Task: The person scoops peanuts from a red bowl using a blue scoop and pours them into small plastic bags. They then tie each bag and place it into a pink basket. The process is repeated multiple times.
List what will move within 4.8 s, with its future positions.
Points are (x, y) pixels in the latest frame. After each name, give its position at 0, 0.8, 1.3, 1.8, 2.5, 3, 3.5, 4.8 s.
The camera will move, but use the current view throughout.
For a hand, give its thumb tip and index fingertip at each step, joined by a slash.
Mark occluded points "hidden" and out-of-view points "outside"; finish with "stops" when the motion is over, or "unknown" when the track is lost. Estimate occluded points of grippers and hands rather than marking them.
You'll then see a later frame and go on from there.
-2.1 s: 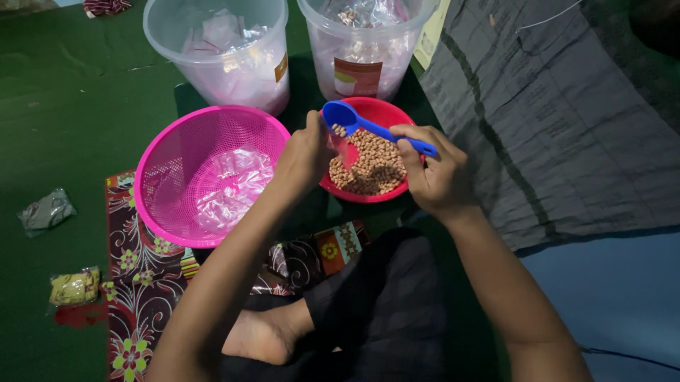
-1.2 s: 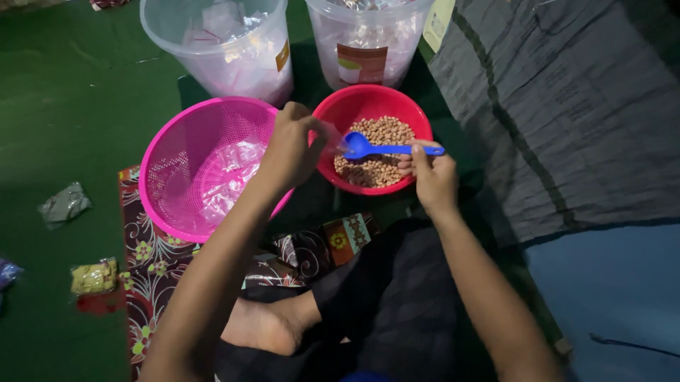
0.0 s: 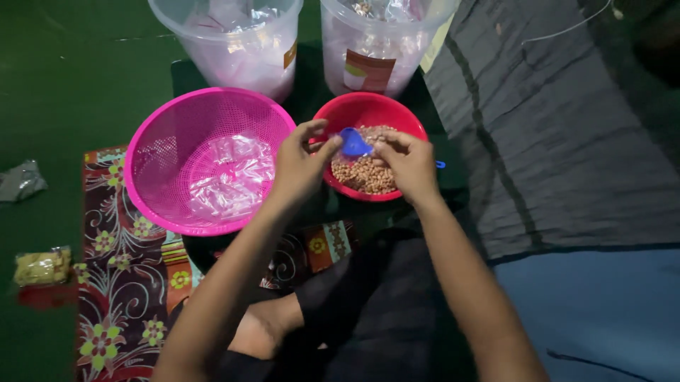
small clear zip bag: (358, 143) (397, 138) (373, 176) (347, 211) (325, 289) (385, 223) hidden hidden
left hand: (338, 140)/(330, 126) (387, 327)/(388, 319) (359, 205)/(345, 175) (326, 217)/(330, 204) (314, 294)/(321, 279) (302, 279)/(300, 266) (303, 287)/(303, 278) (310, 292)/(310, 286)
right hand: (377, 143)/(373, 136) (416, 136)/(416, 129) (401, 185)/(397, 175) (371, 218)/(366, 199) (334, 282)/(336, 276) (415, 213)/(414, 210) (437, 38)/(438, 21) (243, 184)/(261, 171)

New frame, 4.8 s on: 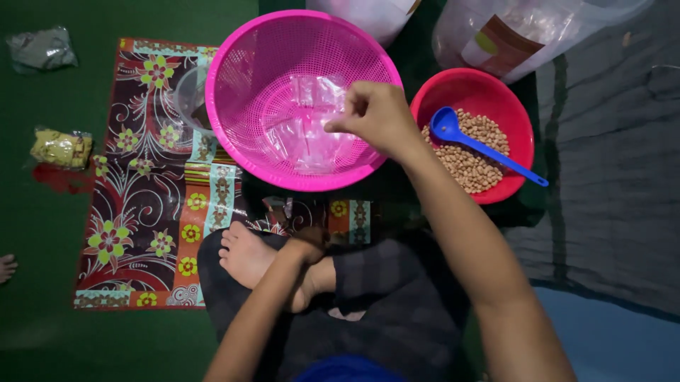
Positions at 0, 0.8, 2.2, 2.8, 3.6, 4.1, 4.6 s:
blue plastic scoop: (480, 147) (480, 147) (480, 147) (480, 147) (480, 147) (495, 133) (485, 149)
small clear zip bag: (331, 123) (373, 200) (338, 231) (338, 235) (345, 243) (421, 183) (439, 132)
left hand: (326, 249)/(326, 244) (337, 237)/(339, 226) (334, 227)/(332, 224) (337, 231)/(336, 231) (326, 260)/(339, 247) (391, 208)/(413, 195) (415, 152)/(424, 139)
right hand: (328, 127)/(349, 118) (380, 194)/(384, 191) (339, 229)/(345, 225) (343, 226)/(343, 224) (436, 231)/(435, 228) (530, 144)/(531, 138) (510, 157)/(502, 149)

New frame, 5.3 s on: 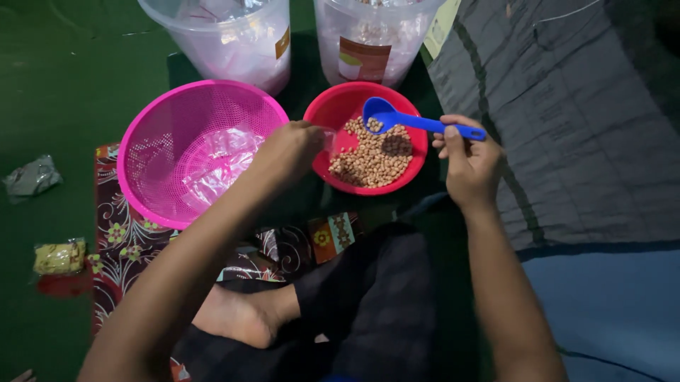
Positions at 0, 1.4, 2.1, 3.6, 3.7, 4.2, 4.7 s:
blue plastic scoop: (416, 122) (373, 130) (385, 157) stops
small clear zip bag: (330, 142) (336, 139) (323, 142) (333, 284) (328, 276) (325, 277) (331, 262)
left hand: (320, 144)/(326, 139) (331, 142)/(315, 113) (319, 143)/(299, 119) (287, 328)/(310, 318) (288, 330)/(309, 324) (305, 361)/(322, 360) (297, 274)/(291, 247)
right hand: (449, 127)/(444, 119) (404, 155)/(401, 142) (409, 167)/(412, 155) (343, 284)/(342, 270) (340, 282)/(338, 269) (338, 285)/(335, 272) (339, 271)/(334, 263)

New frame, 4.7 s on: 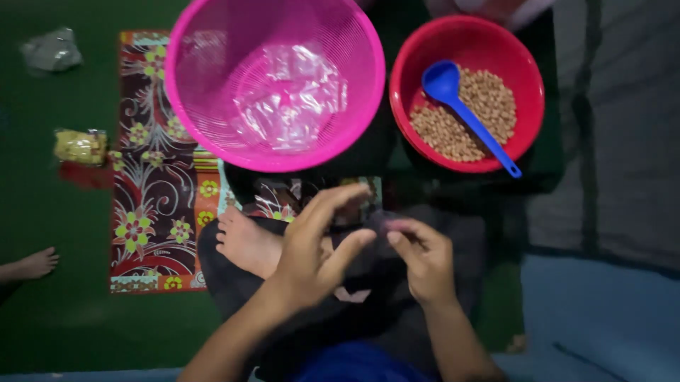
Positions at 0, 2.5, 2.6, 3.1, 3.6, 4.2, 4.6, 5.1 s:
small clear zip bag: hidden hidden hidden hidden (306, 93) (355, 251) (352, 254) (357, 246)
left hand: (373, 243)/(372, 210) (335, 217)/(329, 208) (332, 220)/(331, 212) (336, 222)/(336, 219) (339, 222)/(338, 216) (356, 250)/(357, 245) (347, 254)/(347, 243) (342, 247)/(335, 234)
right hand: (391, 235)/(386, 226) outside outside (315, 131)/(308, 101) (309, 107)/(310, 83) (355, 257)/(359, 237) (369, 250)/(371, 230) (377, 250)/(382, 243)

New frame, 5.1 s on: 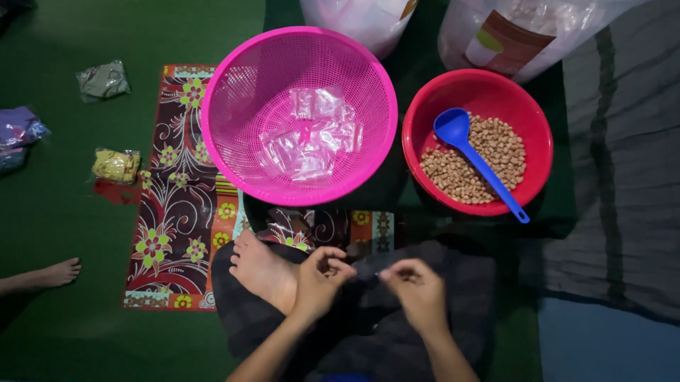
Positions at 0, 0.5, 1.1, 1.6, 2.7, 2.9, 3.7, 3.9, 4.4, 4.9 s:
blue plastic scoop: (478, 162) (478, 162) (478, 162) (478, 162) (483, 152) (484, 155) (550, 134) (512, 142) (509, 147) (479, 154)
small clear zip bag: (367, 272) (370, 274) (365, 276) (376, 295) (380, 261) (384, 249) (452, 131) (447, 129) (438, 124) (424, 247)
left hand: (352, 272)/(345, 259) (366, 291)/(354, 276) (356, 293)/(362, 279) (356, 312)/(367, 301) (357, 279)/(364, 263) (360, 265)/(366, 245) (442, 135)/(437, 125) (437, 130)/(430, 116) (436, 131)/(434, 120) (412, 250)/(419, 235)
right hand: (385, 277)/(391, 270) (375, 284)/(373, 278) (375, 279)/(375, 269) (443, 253)/(455, 241) (511, 169)/(507, 156) (527, 169)/(515, 157) (599, 171)/(588, 149) (540, 186)/(544, 166) (530, 181)/(529, 163) (435, 244)/(458, 230)

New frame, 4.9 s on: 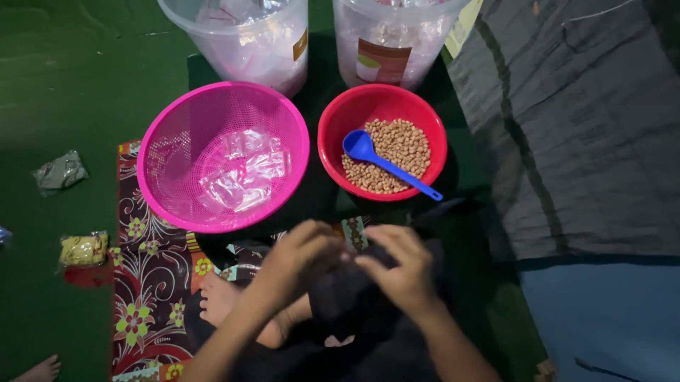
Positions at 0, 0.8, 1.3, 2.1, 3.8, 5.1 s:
small clear zip bag: (348, 253) (336, 290) (584, 148) hidden hidden hidden
clear plastic bucket of empty bags: (242, 32) (242, 32) (242, 32) (242, 32) (268, 41) (327, 298)
left hand: (340, 258)/(340, 243) (331, 288)/(330, 280) (310, 282)/(303, 271) (320, 274)/(312, 273) (254, 51)/(241, 35) outside
right hand: (367, 249)/(379, 231) (342, 287)/(344, 285) (551, 142)/(564, 137) (282, 164)/(273, 149) (402, 357)/(403, 345) (451, 299)/(439, 243)

